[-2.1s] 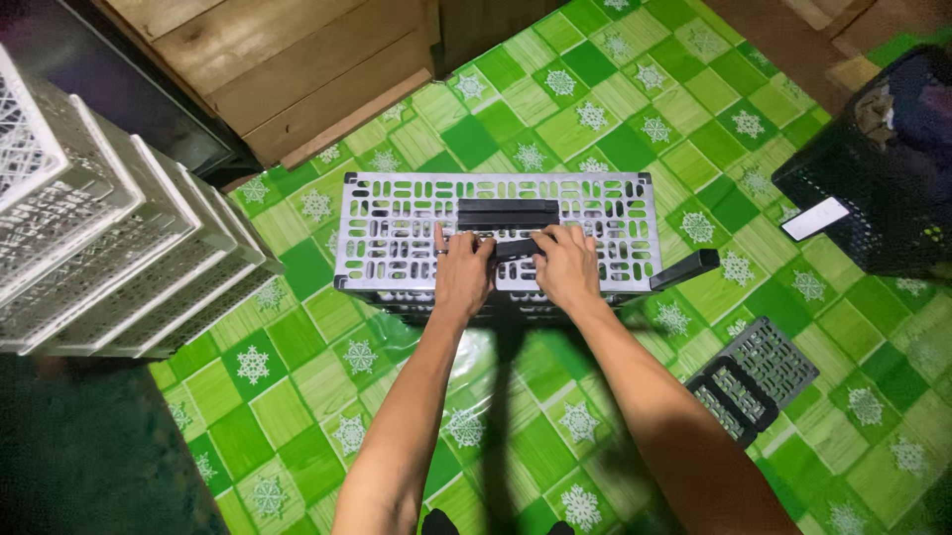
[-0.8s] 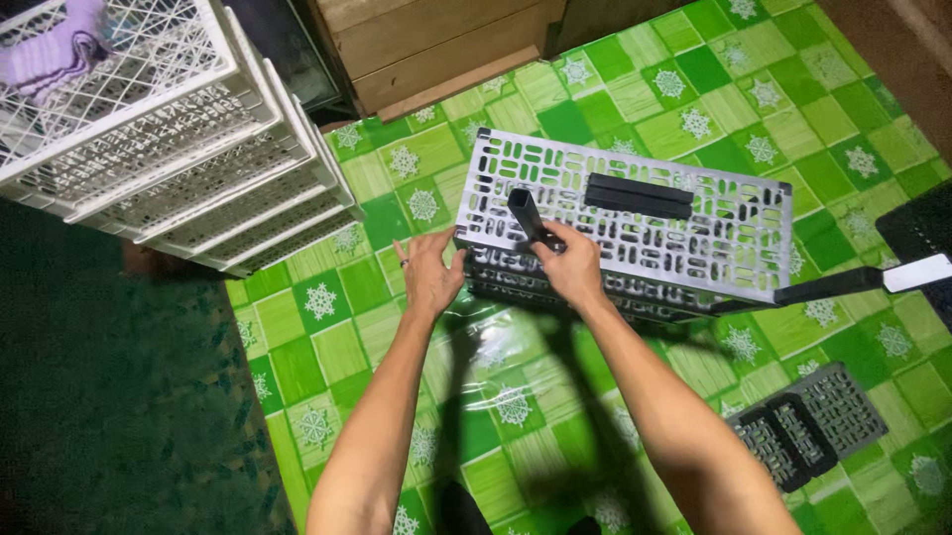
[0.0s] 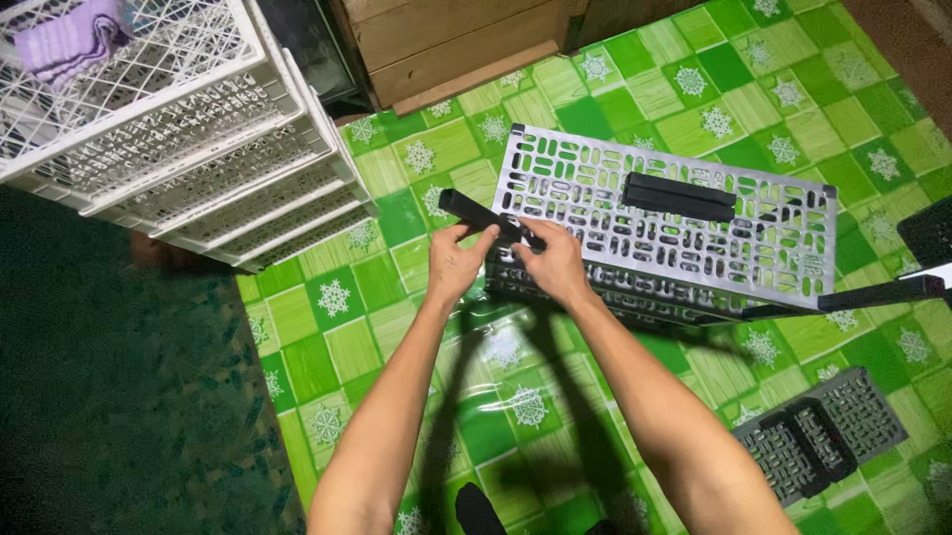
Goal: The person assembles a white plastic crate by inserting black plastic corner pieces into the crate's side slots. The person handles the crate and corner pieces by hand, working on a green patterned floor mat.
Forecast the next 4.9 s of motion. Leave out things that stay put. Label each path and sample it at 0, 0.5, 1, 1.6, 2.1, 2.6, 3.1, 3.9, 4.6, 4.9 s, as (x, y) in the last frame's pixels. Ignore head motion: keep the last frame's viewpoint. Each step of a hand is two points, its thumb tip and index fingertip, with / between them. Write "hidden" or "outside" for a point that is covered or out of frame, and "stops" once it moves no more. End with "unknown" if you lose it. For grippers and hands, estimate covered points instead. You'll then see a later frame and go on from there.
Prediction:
black plastic corner post: (480, 215) (465, 218) (473, 208) (483, 213) (489, 209) (493, 206) stops
left hand: (495, 230)/(491, 225) (483, 230)/(470, 230) (492, 227)/(468, 230) (499, 234)/(487, 223) (495, 240)/(492, 223) (491, 234)/(485, 204) (490, 234)/(498, 211) (498, 241)/(494, 226) (493, 234)/(493, 224) (492, 232)/(495, 207)
right hand: (515, 249)/(522, 220) (523, 249)/(519, 225) (524, 244)/(519, 218) (523, 247)/(516, 221) (525, 247)/(516, 222) (523, 247)/(515, 221) (522, 247)/(515, 221) (516, 229)/(511, 214) (513, 231)/(507, 216) (509, 238)/(511, 215)

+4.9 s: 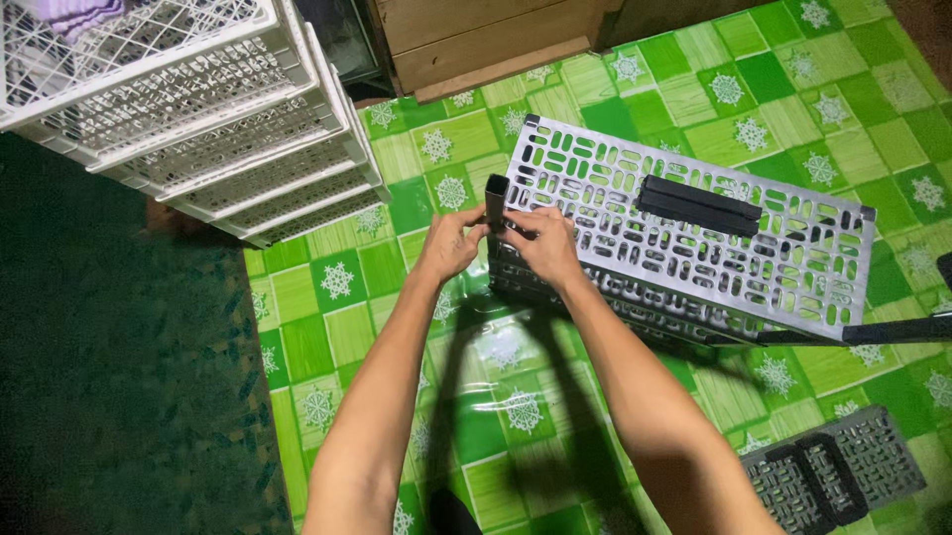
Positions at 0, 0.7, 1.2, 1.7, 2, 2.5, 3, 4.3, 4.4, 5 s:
left hand: (485, 229)/(490, 203) (488, 227)/(502, 207) (492, 234)/(494, 210) (495, 228)/(499, 217) (500, 236)/(495, 217) (468, 194)/(479, 206) (481, 192)/(494, 192) (474, 189)/(479, 190) (481, 187)/(484, 188) (488, 190)/(494, 190)
right hand: (503, 236)/(507, 213) (502, 237)/(507, 218) (508, 235)/(513, 212) (512, 230)/(512, 215) (512, 236)/(516, 215) (529, 187)/(521, 198) (512, 191)/(516, 194) (519, 186)/(522, 189) (516, 185)/(520, 191) (509, 188)/(511, 193)

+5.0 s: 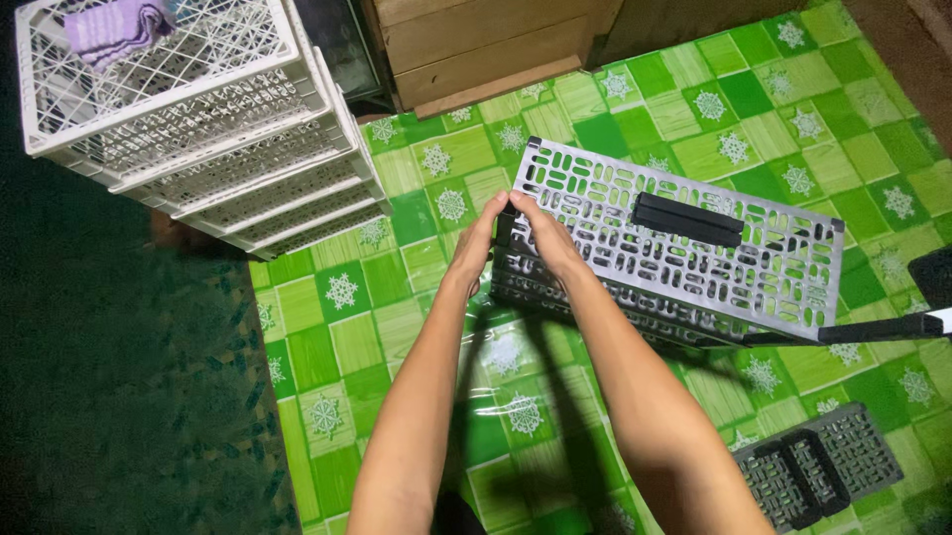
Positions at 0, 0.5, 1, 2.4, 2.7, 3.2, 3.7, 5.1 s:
left hand: (499, 198)/(502, 197) (498, 194)/(503, 207) (505, 191)/(498, 195) (507, 261)/(505, 240) (505, 260)/(506, 236) (507, 262)/(506, 240) (502, 256)/(497, 241) (517, 249)/(514, 252)
right hand: (519, 196)/(518, 201) (518, 193)/(518, 200) (509, 214)/(532, 214) (474, 153)/(520, 159) (471, 159)/(514, 178) (476, 161)/(514, 176) (503, 194)/(502, 210) (555, 216)/(557, 211)

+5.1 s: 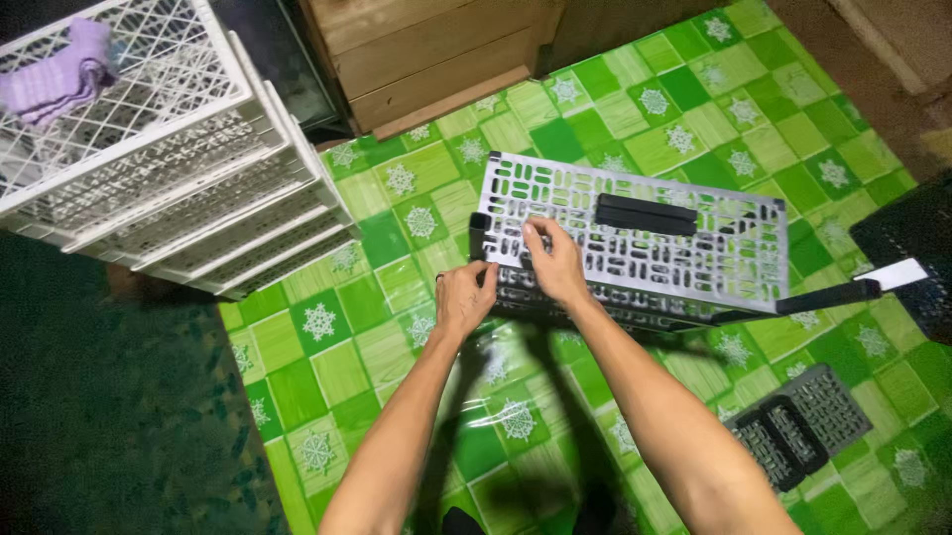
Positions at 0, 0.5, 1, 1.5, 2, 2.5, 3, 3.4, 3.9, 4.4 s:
black plastic corner post: (478, 236) (534, 237) stops
black plastic corner post: (646, 221) (646, 221) (667, 217) (659, 221) (660, 229) (650, 211) (665, 178) (623, 160) (565, 153) (547, 136)
left hand: (494, 265)/(491, 268) (561, 252)/(558, 249) (600, 244)/(594, 229) (604, 247)/(599, 221) (601, 251)/(598, 229) (574, 238)/(564, 216) (577, 250)/(556, 222) (576, 213)/(559, 201) (548, 183)/(541, 188) (534, 169)/(523, 167)
right hand: (527, 230)/(528, 224) (622, 239)/(625, 230) (642, 242)/(643, 231) (642, 246)/(645, 226) (643, 253)/(644, 233) (629, 244)/(634, 221) (621, 217)/(626, 198) (604, 208)/(607, 182) (576, 204)/(574, 177) (541, 187)/(535, 166)

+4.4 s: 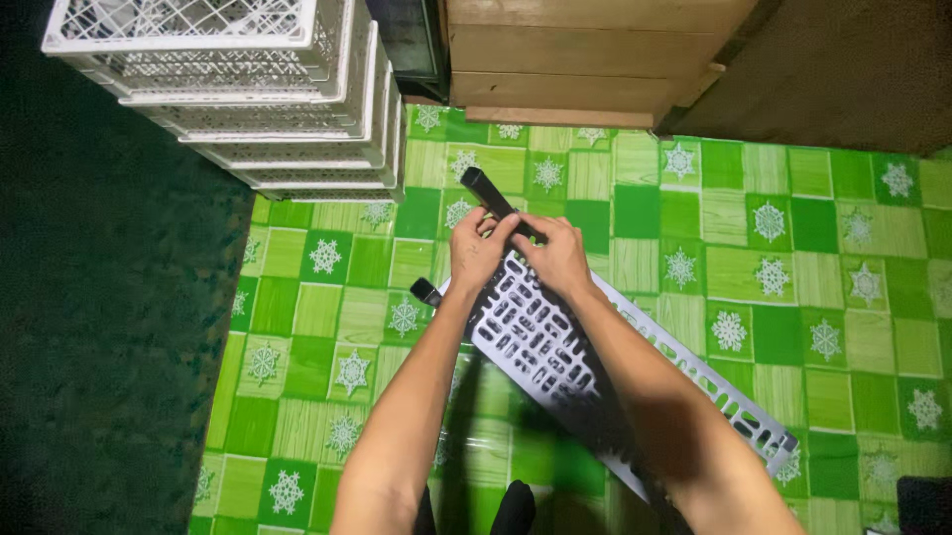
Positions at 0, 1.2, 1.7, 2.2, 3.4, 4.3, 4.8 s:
black plastic corner post: (495, 202) (550, 199) (535, 193) stops
left hand: (515, 219)/(509, 211) (516, 253)/(503, 225) (514, 252)/(500, 225) (513, 251)/(499, 223) (511, 217)/(509, 198) (517, 214)/(516, 204) (519, 215)/(517, 203)
right hand: (515, 239)/(520, 215) (534, 221)/(540, 213) (526, 221)/(537, 202) (523, 219)/(540, 202) (539, 213)/(540, 203) stops

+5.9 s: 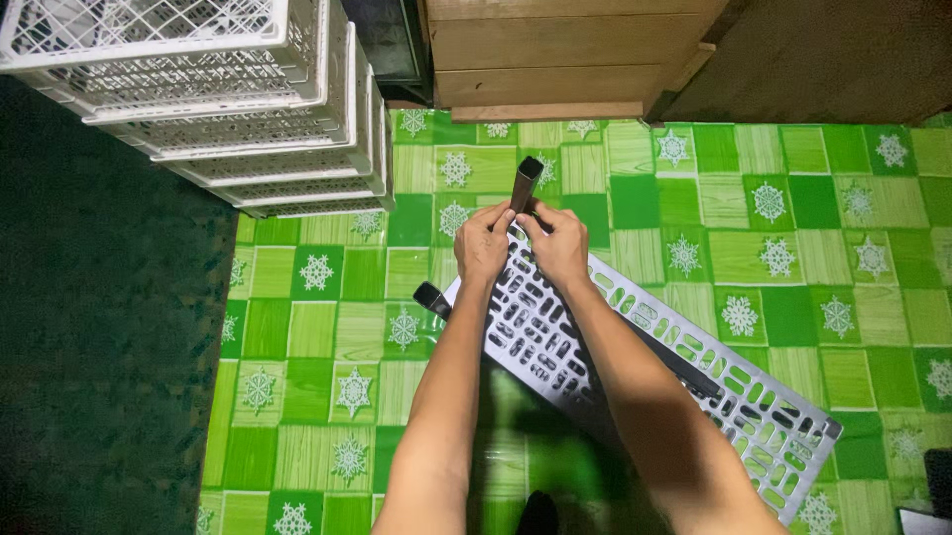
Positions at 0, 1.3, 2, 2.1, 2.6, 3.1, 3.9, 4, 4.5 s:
black plastic corner post: (524, 186) (519, 199) (517, 200) (518, 198) (515, 202) (516, 200) (511, 207) stops
left hand: (510, 212)/(508, 202) (507, 186)/(512, 201) (508, 187)/(510, 207) (507, 187)/(510, 209) (505, 182)/(515, 209) (521, 194)/(514, 211) (513, 179)/(511, 203) (513, 179)/(513, 204) (508, 173)/(509, 190)
right hand: (519, 217)/(531, 206) (531, 194)/(525, 192) (528, 193)/(526, 194) (529, 193)/(525, 193) (549, 184)/(548, 182) (538, 185)/(538, 186) (533, 189)/(532, 186) (531, 186)/(528, 188) (519, 193)/(507, 204)

